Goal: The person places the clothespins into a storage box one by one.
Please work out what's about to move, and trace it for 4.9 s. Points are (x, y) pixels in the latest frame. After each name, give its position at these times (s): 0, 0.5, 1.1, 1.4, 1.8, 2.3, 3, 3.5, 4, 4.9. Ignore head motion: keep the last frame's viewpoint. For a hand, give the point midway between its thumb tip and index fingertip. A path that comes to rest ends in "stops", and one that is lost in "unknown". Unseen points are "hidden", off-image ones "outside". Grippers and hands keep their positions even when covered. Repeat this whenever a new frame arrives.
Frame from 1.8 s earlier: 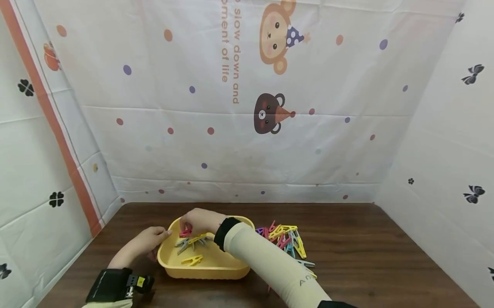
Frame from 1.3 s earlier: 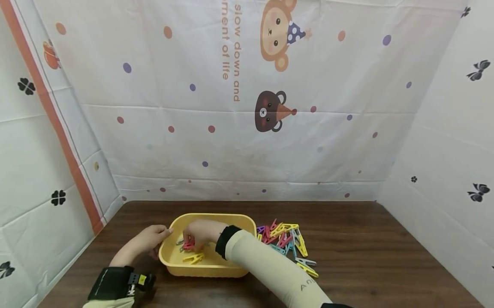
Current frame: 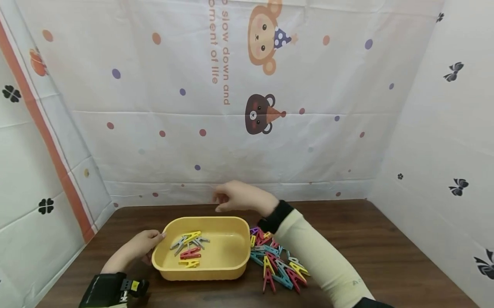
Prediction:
gray-blue clothespin: (293, 259) (293, 259) (297, 260) (295, 259) (296, 257) (264, 203) (180, 205) (178, 238) (182, 245) (188, 245)
right hand: (216, 212) (281, 246) (300, 267) (297, 266) (297, 264) (269, 209) (184, 208) (182, 241) (186, 248) (268, 233)

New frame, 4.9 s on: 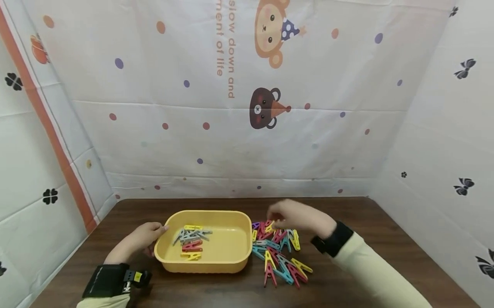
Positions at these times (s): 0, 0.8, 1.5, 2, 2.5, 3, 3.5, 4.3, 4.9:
yellow clothespin: (301, 266) (298, 263) (274, 226) (257, 201) (181, 197) (181, 221) (181, 230) (186, 232) (188, 234)
right hand: (270, 228) (299, 273) unknown

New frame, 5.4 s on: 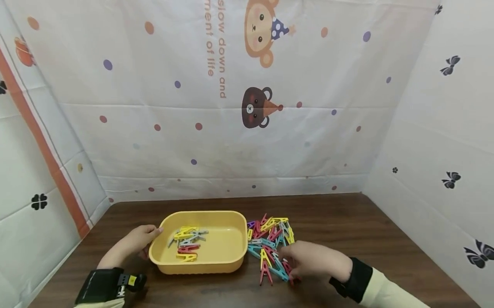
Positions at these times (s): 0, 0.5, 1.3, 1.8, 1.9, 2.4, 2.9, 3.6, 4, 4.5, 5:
red clothespin: (289, 269) (290, 268) (286, 243) (212, 199) (197, 192) (177, 211) (178, 223) (179, 226) (176, 231) stops
right hand: (284, 273) (287, 276) (284, 250) (214, 203) (199, 198) (177, 215) (179, 228) (180, 229) (190, 204) (246, 182) (276, 230)

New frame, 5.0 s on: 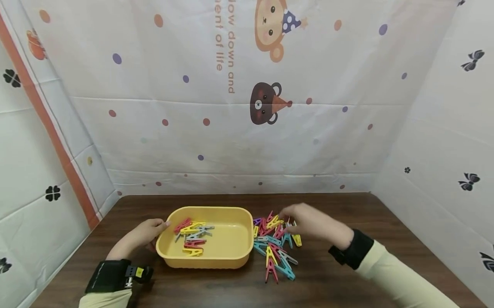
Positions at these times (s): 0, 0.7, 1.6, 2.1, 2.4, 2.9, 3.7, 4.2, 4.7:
gray-blue clothespin: (288, 258) (286, 255) (291, 251) (217, 181) (185, 187) (184, 216) (193, 219) stops
right hand: (283, 228) (285, 263) (292, 253) (220, 188) (186, 193) (183, 221) (193, 221) (236, 214) (275, 263)

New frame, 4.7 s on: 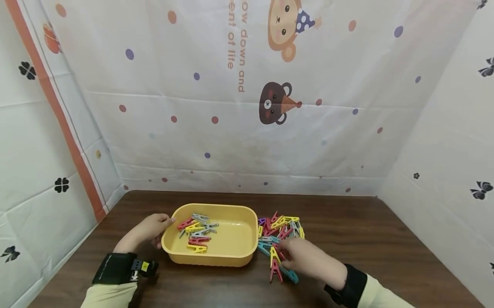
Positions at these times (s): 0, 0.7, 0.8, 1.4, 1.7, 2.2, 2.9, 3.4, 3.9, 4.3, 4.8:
teal clothespin: (291, 275) (287, 269) (287, 270) (261, 215) (212, 195) (195, 219) (196, 228) (201, 230) (202, 231) (209, 230) (209, 230)
right hand: (279, 265) (285, 277) (287, 278) (258, 218) (209, 198) (193, 223) (195, 232) (202, 234) (203, 234) (206, 216) (277, 208)

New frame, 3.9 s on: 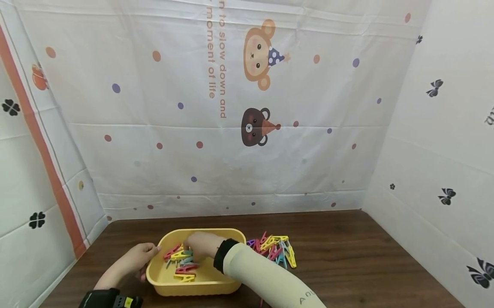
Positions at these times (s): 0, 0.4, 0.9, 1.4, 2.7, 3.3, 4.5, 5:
yellow clothespin: (291, 257) (291, 257) (291, 257) (290, 257) (292, 240) (223, 225) (185, 248) (186, 247)
right hand: (190, 258) (192, 238) (263, 225) (288, 251) (291, 246) (222, 230) (186, 250) (188, 248)

